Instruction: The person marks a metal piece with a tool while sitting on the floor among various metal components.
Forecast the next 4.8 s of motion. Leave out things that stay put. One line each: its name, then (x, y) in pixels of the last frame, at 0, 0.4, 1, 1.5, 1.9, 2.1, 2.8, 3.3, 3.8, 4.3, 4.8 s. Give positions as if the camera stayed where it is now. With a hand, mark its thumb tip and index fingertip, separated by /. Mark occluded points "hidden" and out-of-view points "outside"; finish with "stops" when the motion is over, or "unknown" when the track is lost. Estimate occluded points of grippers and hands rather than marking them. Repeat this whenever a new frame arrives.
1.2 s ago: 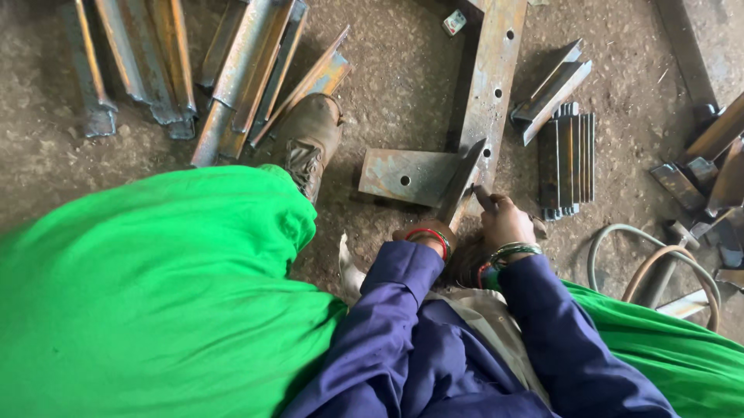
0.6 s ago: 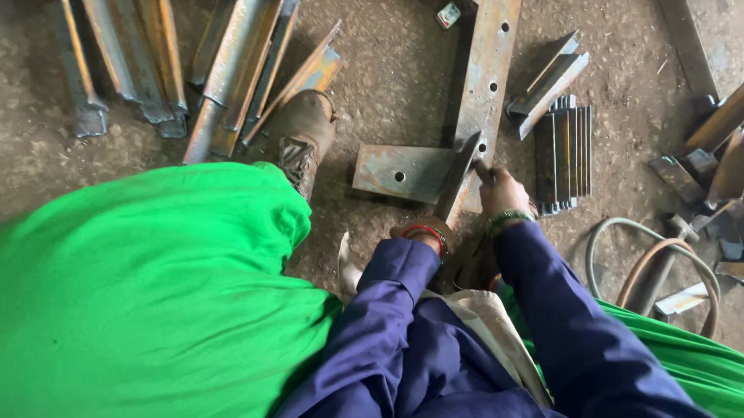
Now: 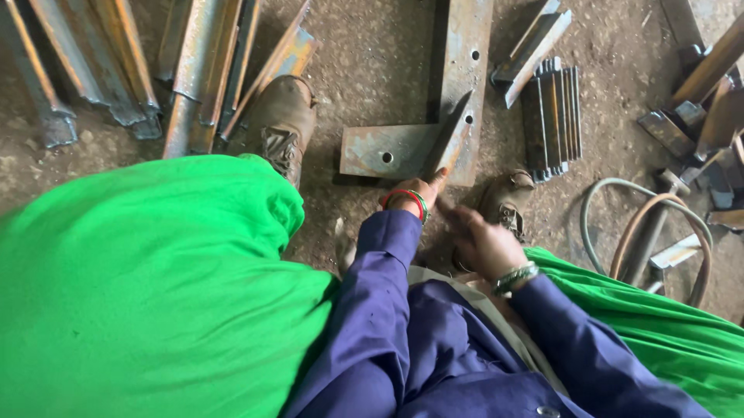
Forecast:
rusty steel angle piece: (451, 137) (451, 158) (452, 149) (420, 139) (420, 146) (419, 149) (423, 162) (439, 144) (499, 113) (453, 119) (413, 167)
flat dark metal hand tool: (451, 215) (480, 245) (455, 219) (510, 226) (516, 207) (522, 204) (481, 201) (479, 187) (466, 179) (456, 187) (450, 165)
left hand: (437, 167)/(447, 188) (434, 161)/(445, 184) (435, 157)/(448, 183) (448, 161)/(456, 170) (446, 166)/(453, 177) (442, 161)/(449, 174) (378, 117)/(358, 122) (401, 102)/(391, 107) (494, 69)/(480, 73) (432, 121)/(445, 92) (411, 163)/(402, 142)
right hand: (459, 243)/(461, 209) (493, 260)/(490, 238) (468, 234)/(473, 217) (519, 242)/(521, 225) (525, 222)/(531, 200) (526, 220)/(533, 199) (490, 215)/(498, 198) (488, 196)/(493, 185) (475, 191)/(480, 176) (467, 189)/(469, 178) (457, 172)/(465, 161)

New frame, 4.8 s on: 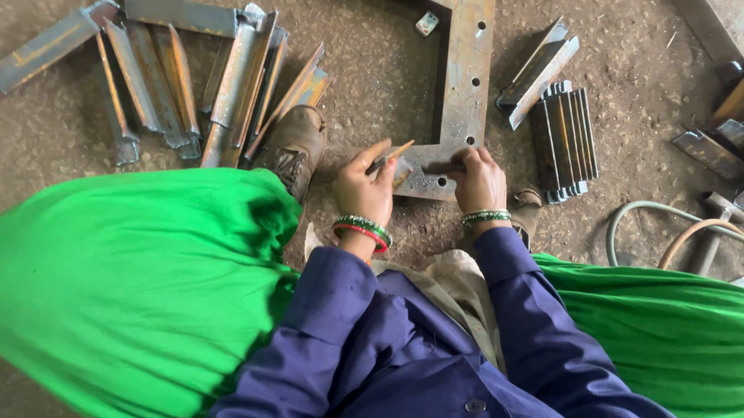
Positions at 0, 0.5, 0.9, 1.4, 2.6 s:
rusty steel angle piece: (395, 165) (394, 154) (388, 149) (396, 145) (393, 146)
flat dark metal hand tool: (443, 168) (418, 152) (420, 161) (421, 148) (420, 151)
left hand: (392, 161)/(384, 144) (380, 137)/(376, 133) (389, 148)/(380, 141) (397, 149)/(392, 141) (397, 149)/(396, 139)
right hand: (450, 174)/(457, 164) (419, 147)/(430, 132) (426, 164)/(437, 155) (415, 147)/(437, 148) (424, 151)/(437, 148)

